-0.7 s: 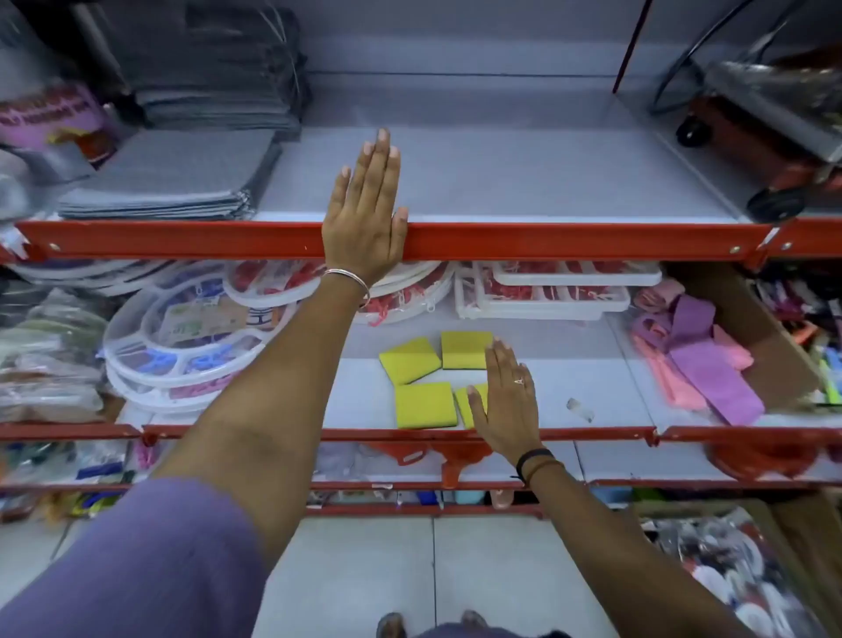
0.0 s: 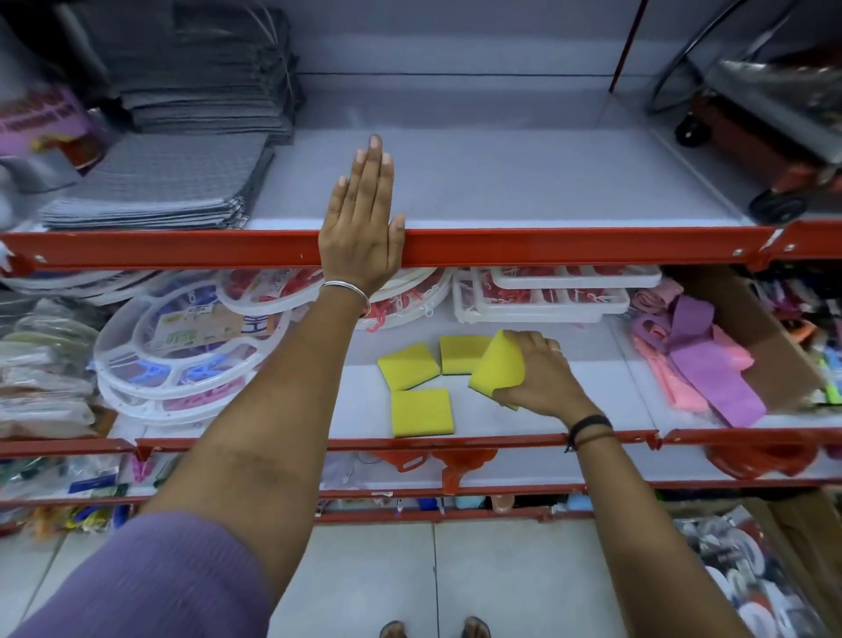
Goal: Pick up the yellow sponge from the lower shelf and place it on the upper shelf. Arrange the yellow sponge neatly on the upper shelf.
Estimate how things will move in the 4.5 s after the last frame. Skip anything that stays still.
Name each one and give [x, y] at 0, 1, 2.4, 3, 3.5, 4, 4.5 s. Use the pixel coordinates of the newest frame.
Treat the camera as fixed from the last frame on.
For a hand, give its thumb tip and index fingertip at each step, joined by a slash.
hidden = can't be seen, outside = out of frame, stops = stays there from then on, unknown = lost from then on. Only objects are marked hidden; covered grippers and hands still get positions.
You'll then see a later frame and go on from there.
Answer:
yellow sponge: [497, 366] [419, 194] stops
yellow sponge: [422, 412] [422, 412] [445, 337] [498, 179] [501, 196] stops
yellow sponge: [463, 353] [463, 353] [463, 353] [463, 353] [463, 353] [462, 348] [464, 383]
right hand: [494, 398]/[506, 334] [427, 224]/[418, 175] [443, 363]/[467, 322] [470, 174]/[528, 158] [495, 191]/[525, 192] [462, 367]/[471, 341] [456, 390]/[487, 365]

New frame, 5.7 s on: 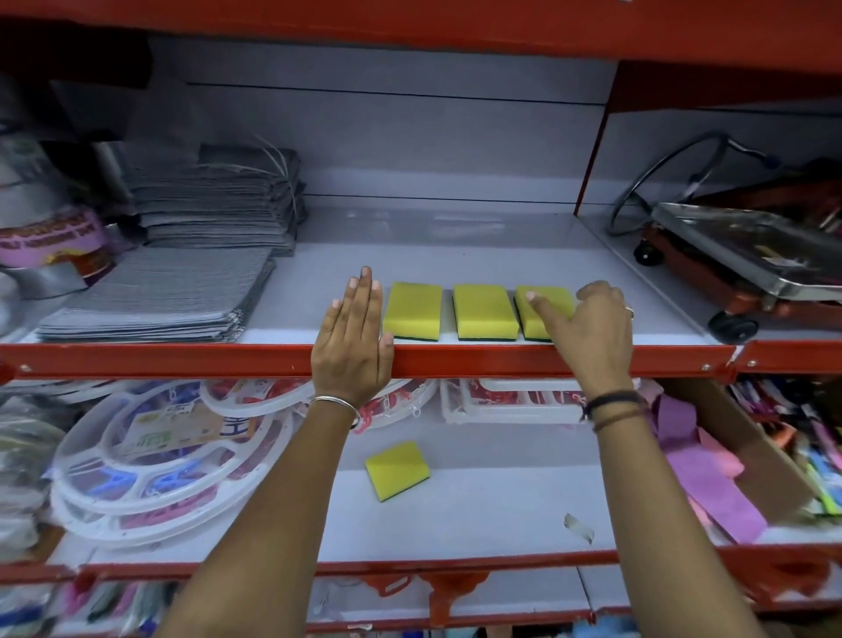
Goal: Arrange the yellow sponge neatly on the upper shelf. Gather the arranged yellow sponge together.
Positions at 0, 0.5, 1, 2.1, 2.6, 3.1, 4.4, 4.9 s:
yellow sponge: [485, 312] [485, 312] [485, 312] [485, 312] [485, 312] [476, 315] [458, 317] [458, 317]
yellow sponge: [543, 312] [549, 313] [549, 313] [549, 313] [549, 313] [549, 313] [555, 316] [516, 322]
yellow sponge: [396, 470] [396, 470] [392, 486] [604, 288] [607, 301] [610, 314] [609, 315] [563, 323]
left hand: [383, 323]/[369, 278] [383, 325]/[371, 280] [382, 325]/[371, 282] [381, 325]/[371, 282] [386, 319]/[369, 280] [413, 308]/[409, 287] [552, 311]/[549, 292] [518, 327]/[510, 315]
right hand: [532, 291]/[581, 295] [415, 450]/[421, 440] [398, 511]/[409, 468] [581, 283]/[626, 302] [563, 276]/[601, 273] [471, 317]/[474, 289] [612, 308]/[600, 289] [567, 327]/[556, 308]

